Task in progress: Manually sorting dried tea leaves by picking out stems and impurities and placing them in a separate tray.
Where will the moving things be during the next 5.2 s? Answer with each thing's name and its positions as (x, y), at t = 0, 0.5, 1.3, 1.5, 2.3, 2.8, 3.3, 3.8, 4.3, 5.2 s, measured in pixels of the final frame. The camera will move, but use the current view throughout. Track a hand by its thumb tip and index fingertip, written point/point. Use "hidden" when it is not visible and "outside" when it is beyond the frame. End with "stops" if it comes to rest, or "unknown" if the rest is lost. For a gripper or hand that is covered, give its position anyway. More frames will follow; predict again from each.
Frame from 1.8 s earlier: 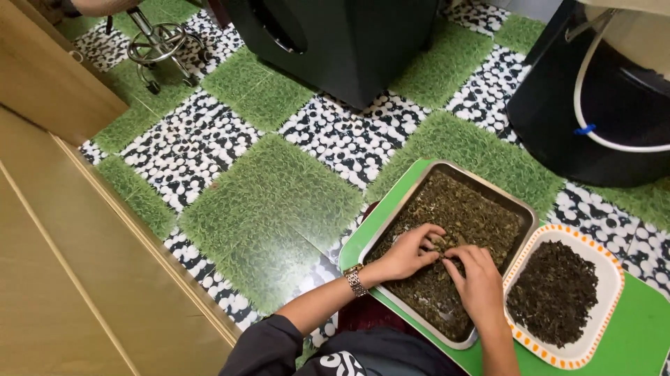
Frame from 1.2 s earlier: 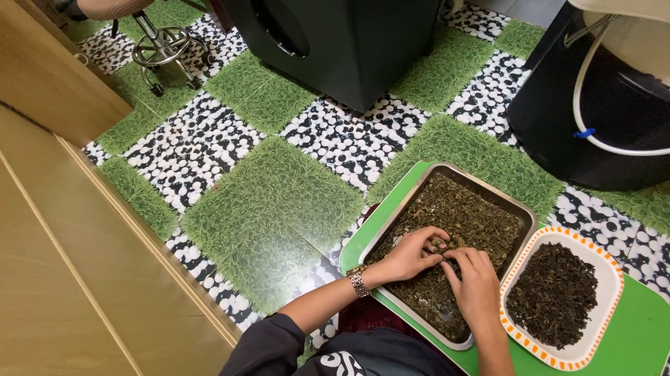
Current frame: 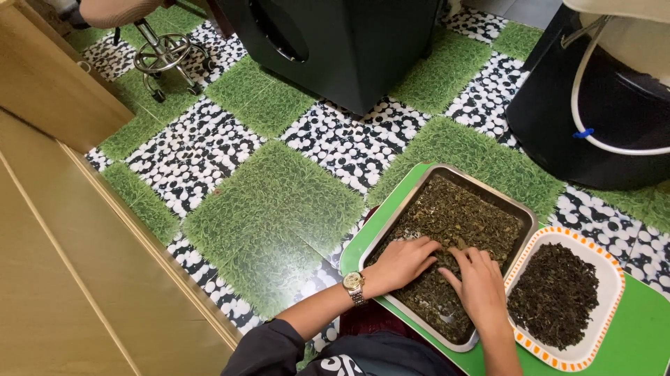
left hand: (437, 259)/(438, 249) (440, 271)/(447, 241) (438, 258)/(442, 252) (440, 259)/(440, 257) (434, 282)/(433, 255) (426, 271)/(427, 253) (428, 270)/(425, 251) (431, 266)/(428, 256) (435, 259)/(428, 252) (438, 234)/(441, 229)
right hand: (440, 272)/(451, 247) (442, 270)/(448, 252) (444, 277)/(459, 258) (446, 280)/(456, 266) (461, 283)/(467, 276) (460, 244)/(464, 238) (458, 244)/(461, 237) (458, 250)/(462, 247) (565, 316)/(569, 317) (562, 319)/(563, 325)

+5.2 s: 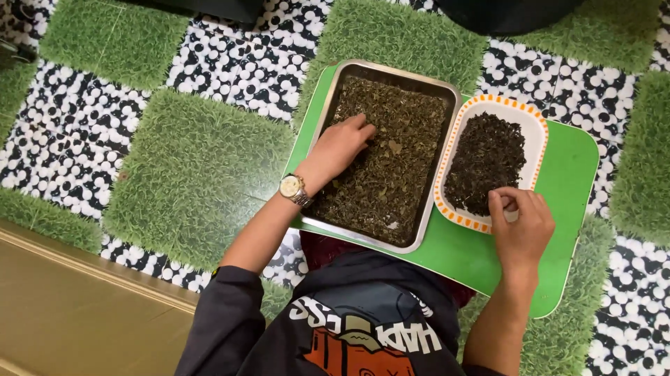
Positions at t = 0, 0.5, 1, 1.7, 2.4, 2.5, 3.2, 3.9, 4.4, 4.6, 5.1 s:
small dark tea stem: hidden hidden hidden (370, 157) (352, 188) (351, 191) (455, 219) hidden hidden hidden hidden
left hand: (363, 146)/(365, 140) (363, 144)/(368, 136) (372, 146)/(371, 138) (368, 162)/(369, 158) (348, 195)/(352, 190) (347, 194)/(351, 191) (422, 216)/(424, 214) (398, 219)/(396, 216) (336, 177)/(340, 166) (335, 157)/(334, 147) (358, 147)/(363, 130)
right hand: (493, 191)/(495, 196) (492, 191)/(494, 195) (489, 193)/(492, 194) (408, 188)/(411, 182) (357, 190)/(354, 188) (355, 191)/(353, 191) (454, 220)/(454, 221) (395, 215)/(398, 218) (474, 200)/(478, 190) (481, 202)/(487, 193) (457, 212)/(459, 207)

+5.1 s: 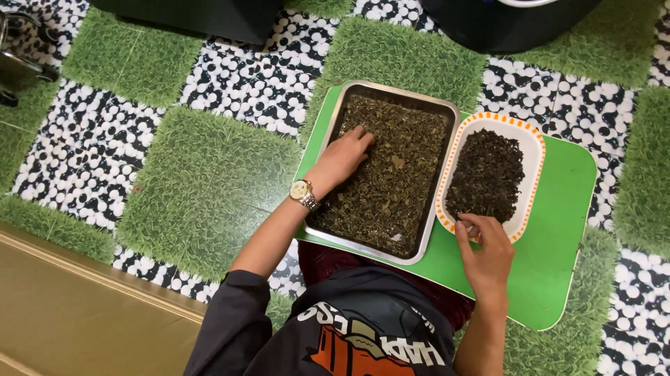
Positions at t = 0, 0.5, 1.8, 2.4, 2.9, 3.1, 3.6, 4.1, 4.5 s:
left hand: (363, 161)/(368, 145) (366, 128)/(380, 114) (367, 151)/(375, 147) (409, 179)/(422, 161) (406, 159)/(418, 146) (407, 178)/(423, 159) (407, 158)/(414, 148) (378, 185)/(379, 171) (374, 221)/(373, 201)
right hand: (459, 223)/(461, 219) (459, 224)/(461, 221) (459, 228)/(460, 221) (465, 230)/(468, 223) (468, 231)/(471, 223) (467, 232)/(470, 224) (466, 231)/(468, 224) (434, 191)/(438, 177) (405, 173)/(404, 153)

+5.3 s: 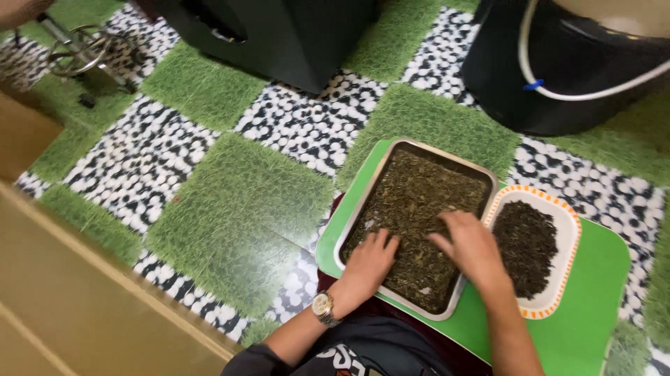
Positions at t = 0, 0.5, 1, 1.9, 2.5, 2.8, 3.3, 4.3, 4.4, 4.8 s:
pinch of dried tea leaves with stem: hidden hidden hidden (412, 244) (431, 229) (431, 231) stops
left hand: (387, 266)/(394, 241) (394, 265)/(393, 231) (402, 263)/(407, 233) (403, 253)/(408, 238) (421, 231)/(429, 218) (421, 231)/(427, 215) (420, 233)/(424, 218) (419, 232)/(422, 225) (420, 232)/(422, 226) (422, 234)/(426, 230)
right hand: (435, 239)/(440, 219) (403, 266)/(410, 229) (405, 257)/(410, 231) (417, 252)/(421, 237) (432, 237)/(437, 227) (439, 233)/(444, 227) (435, 233)/(434, 225) (432, 237)/(431, 231) stops

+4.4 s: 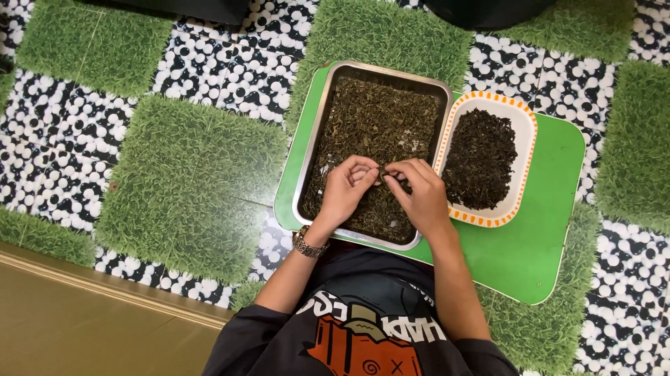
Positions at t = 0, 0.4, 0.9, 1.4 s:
left hand: (374, 172)/(375, 164) (377, 173)/(380, 167) (381, 181)/(381, 175) (384, 185)/(385, 177)

